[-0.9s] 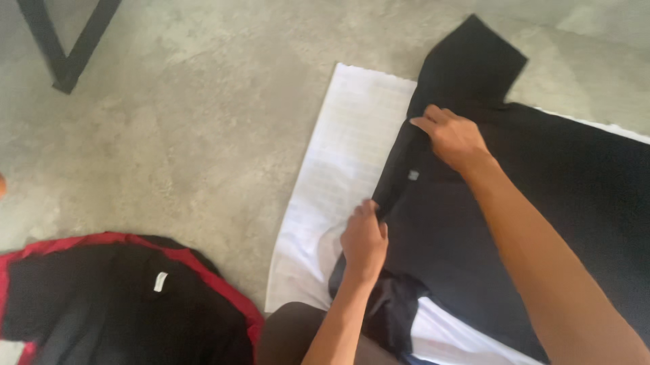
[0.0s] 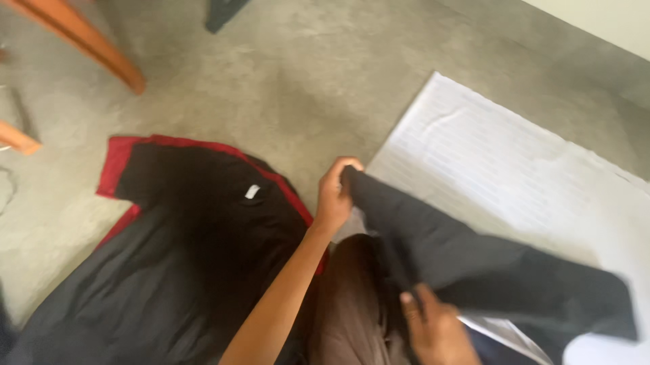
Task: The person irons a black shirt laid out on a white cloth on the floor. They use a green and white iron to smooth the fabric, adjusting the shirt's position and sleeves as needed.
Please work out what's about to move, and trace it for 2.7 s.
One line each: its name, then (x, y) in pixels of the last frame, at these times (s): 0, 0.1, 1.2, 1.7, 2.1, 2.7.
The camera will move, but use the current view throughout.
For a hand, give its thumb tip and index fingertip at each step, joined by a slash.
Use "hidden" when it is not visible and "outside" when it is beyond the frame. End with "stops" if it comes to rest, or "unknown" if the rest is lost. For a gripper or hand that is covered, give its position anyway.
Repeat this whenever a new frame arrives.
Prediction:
black T-shirt: (472, 269) (438, 263) (392, 270) outside outside (210, 259)
left hand: (358, 171)/(363, 172) (320, 181)/(320, 177) (282, 206)/(278, 197) outside outside (197, 169)/(184, 158)
right hand: (406, 301)/(414, 289) (372, 303)/(386, 290) (453, 345)/(433, 306) unknown

